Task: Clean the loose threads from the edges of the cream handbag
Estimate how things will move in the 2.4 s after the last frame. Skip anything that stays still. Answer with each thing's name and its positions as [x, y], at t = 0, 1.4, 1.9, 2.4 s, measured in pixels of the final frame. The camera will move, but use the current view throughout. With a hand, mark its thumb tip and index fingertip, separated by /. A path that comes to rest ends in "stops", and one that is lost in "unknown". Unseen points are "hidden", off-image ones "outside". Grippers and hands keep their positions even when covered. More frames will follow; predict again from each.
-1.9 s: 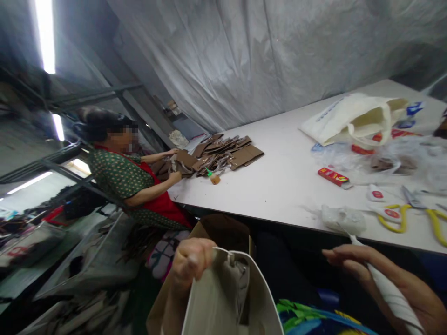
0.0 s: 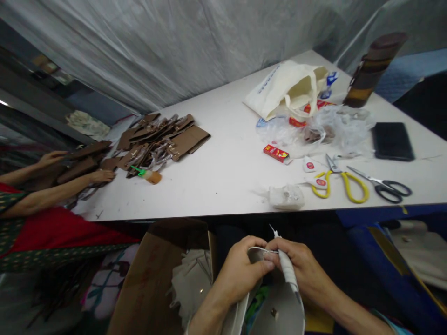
cream handbag: [265, 296] [275, 268] [272, 293] [275, 298]
white wrapped pointed thread tool: [287, 266] [311, 208] [329, 208] [317, 222]
left hand: [270, 266]/[270, 251] [270, 251]/[269, 252] [275, 250]/[272, 250] [279, 252]/[275, 253]
right hand: [266, 253]/[267, 262] [289, 202]/[288, 201] [299, 204]/[295, 210] [292, 225]/[290, 236]

